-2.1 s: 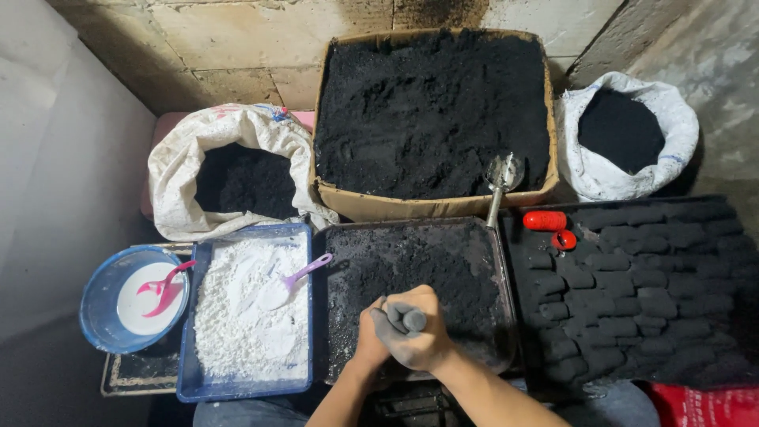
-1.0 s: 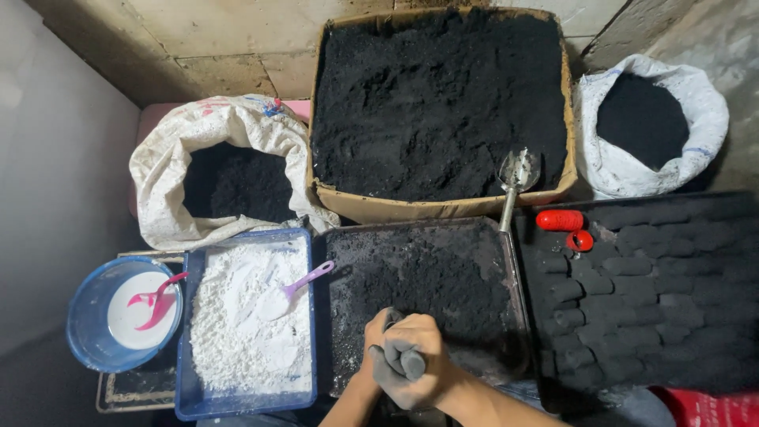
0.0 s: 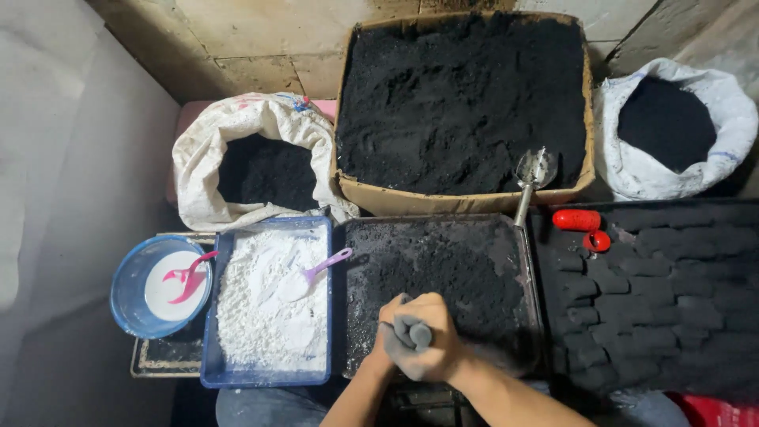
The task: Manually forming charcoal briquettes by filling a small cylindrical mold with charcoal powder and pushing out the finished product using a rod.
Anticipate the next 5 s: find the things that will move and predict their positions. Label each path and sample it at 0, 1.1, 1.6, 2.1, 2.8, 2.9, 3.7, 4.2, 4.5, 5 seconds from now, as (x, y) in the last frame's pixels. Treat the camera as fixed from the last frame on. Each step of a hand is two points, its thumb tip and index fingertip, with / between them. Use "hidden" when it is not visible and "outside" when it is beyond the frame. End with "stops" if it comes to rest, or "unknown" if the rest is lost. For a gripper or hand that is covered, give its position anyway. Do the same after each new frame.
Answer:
long dark rod: (413, 329) (416, 332) (424, 331) (428, 345) (421, 326) (421, 324) (430, 336) (420, 320) (416, 324) (424, 337)
left hand: (407, 306)/(401, 318) (410, 309)/(405, 320) (420, 315)/(406, 322) (428, 309)/(414, 317) (418, 313)/(407, 320) (420, 315)/(408, 320) (427, 314)/(406, 320) (419, 311)/(401, 319) stops
right hand: (378, 328)/(419, 342) (381, 331)/(419, 349) (390, 324)/(428, 339) (398, 341)/(441, 361) (392, 324)/(431, 338) (391, 323)/(430, 335) (401, 330)/(447, 345) (394, 317)/(434, 331) (391, 313)/(427, 324) (395, 331)/(437, 348)

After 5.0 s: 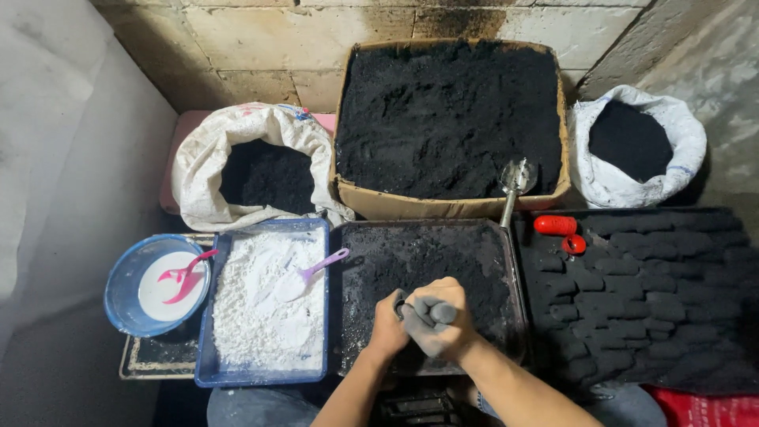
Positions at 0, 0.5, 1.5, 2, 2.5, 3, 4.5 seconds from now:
long dark rod: (426, 312) (421, 313) (428, 296) (427, 304) (416, 303) (455, 319) (563, 346)
left hand: (414, 307)/(400, 313) (414, 309)/(403, 314) (420, 309)/(407, 311) (421, 304)/(398, 312) (412, 312)/(395, 319) (419, 301)/(406, 313) (383, 321)/(390, 330)
right hand: (399, 307)/(438, 322) (395, 305)/(430, 321) (407, 287)/(439, 303) (400, 297)/(436, 314) (390, 297)/(423, 313) (457, 318)/(494, 340) (574, 328)/(593, 360)

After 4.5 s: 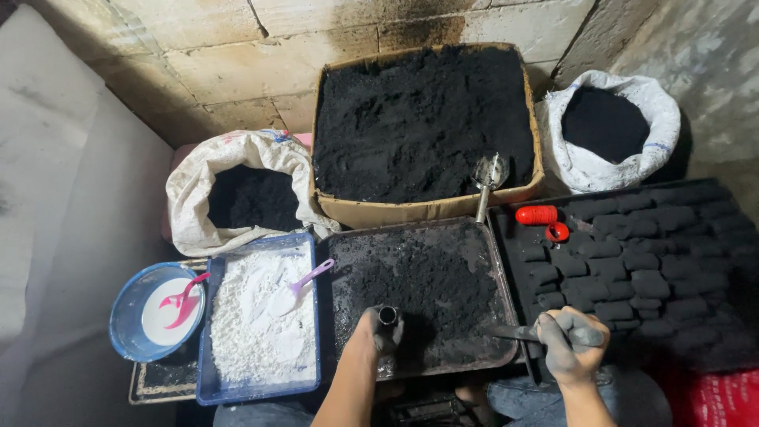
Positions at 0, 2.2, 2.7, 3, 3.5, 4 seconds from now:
small metal cylindrical mold: (387, 320) (450, 310) (520, 312) (538, 325) (585, 345) (606, 344)
long dark rod: (534, 334) hidden hidden hidden outside outside
left hand: (376, 328)/(385, 337) (460, 292)/(465, 302) (531, 288)/(531, 305) (547, 299)/(548, 314) (599, 315)/(594, 333) (621, 316)/(615, 337)

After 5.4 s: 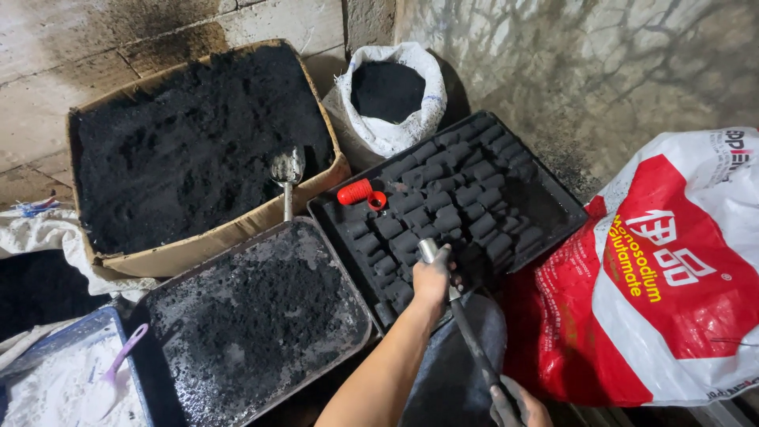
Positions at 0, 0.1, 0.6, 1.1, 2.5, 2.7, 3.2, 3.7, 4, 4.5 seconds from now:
small metal cylindrical mold: (440, 268) (440, 268) (440, 269) (439, 272) (455, 299) (443, 298) (289, 313) (246, 360) stops
long dark rod: (477, 351) (477, 350) (476, 350) (474, 350) (483, 368) (480, 377) (408, 353) (343, 306) (335, 306) (331, 307)
left hand: (449, 245)/(448, 258) (449, 244)/(448, 257) (448, 246)/(447, 260) (447, 249)/(448, 261) (463, 274)/(465, 290) (449, 277)/(458, 281) (287, 291)/(296, 299) (249, 344)/(246, 350) (246, 348)/(245, 353) (251, 349)/(233, 354)
right hand: (495, 386)/(495, 377) (495, 384)/(490, 373) (492, 383)/(492, 373) (489, 383)/(486, 375) (497, 400)/(495, 391) (500, 406)/(498, 395) (451, 403)/(447, 385) (356, 330)/(369, 313) (358, 339)/(367, 318) (347, 306)/(367, 301)

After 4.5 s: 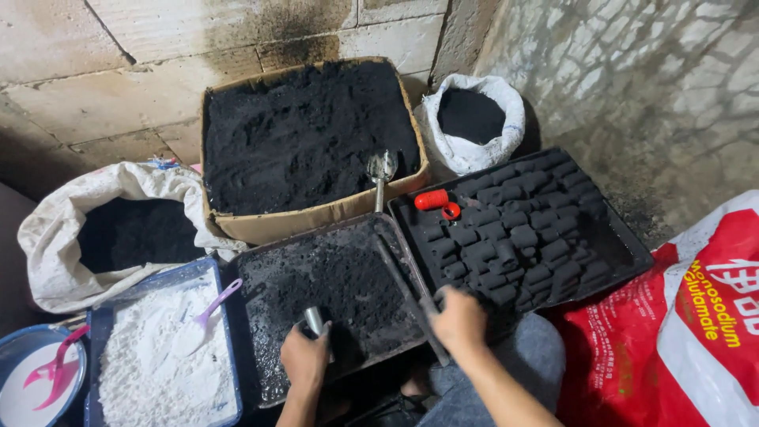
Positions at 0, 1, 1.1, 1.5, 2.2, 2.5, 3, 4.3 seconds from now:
cylindrical charcoal briquette: (506, 253) (507, 252) (512, 251) (570, 226) (550, 224) (566, 212) hidden hidden
left hand: (327, 322)/(307, 325) (330, 323)/(309, 328) (329, 324)/(308, 327) (326, 323)/(307, 329) (326, 323)/(307, 330) (328, 323)/(305, 327) (333, 316)/(319, 340) (316, 357)/(309, 329)
right hand: (421, 300)/(439, 300) (499, 259)/(513, 247) (505, 257)/(521, 245) (561, 234)/(566, 214) (561, 234)/(543, 213) (561, 223)/(560, 198) (377, 342)/(384, 318) (307, 351)/(309, 318)

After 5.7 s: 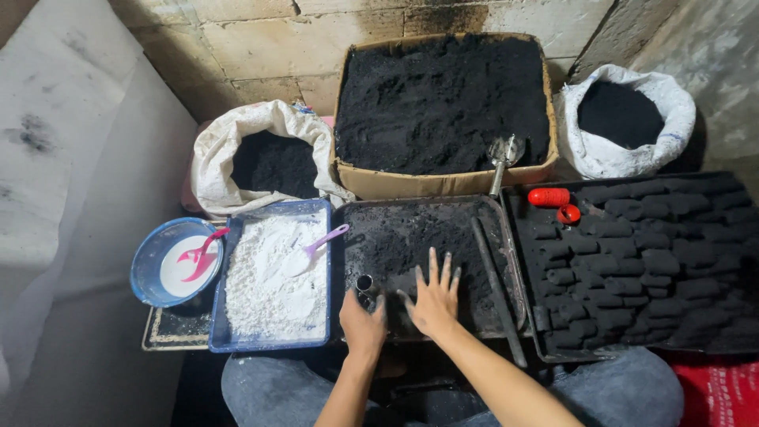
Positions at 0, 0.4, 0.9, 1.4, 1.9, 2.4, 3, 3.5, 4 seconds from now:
small metal cylindrical mold: (365, 291) (366, 291) (371, 284) (377, 283) (379, 280) (395, 285) (402, 277) stops
left hand: (380, 292)/(371, 288) (381, 290)/(374, 286) (387, 282)/(375, 279) (392, 281)/(380, 278) (394, 273)/(383, 275) (408, 290)/(395, 278) (411, 287)/(403, 272) (413, 283)/(402, 272) (419, 276)/(400, 260)
right hand: (396, 291)/(418, 265) (405, 302)/(409, 269) (412, 302)/(413, 270) (412, 309)/(407, 281) (423, 330)/(412, 296) (453, 285)/(455, 270) (438, 287)/(442, 271) (444, 252)/(446, 233) (440, 263)/(444, 239)

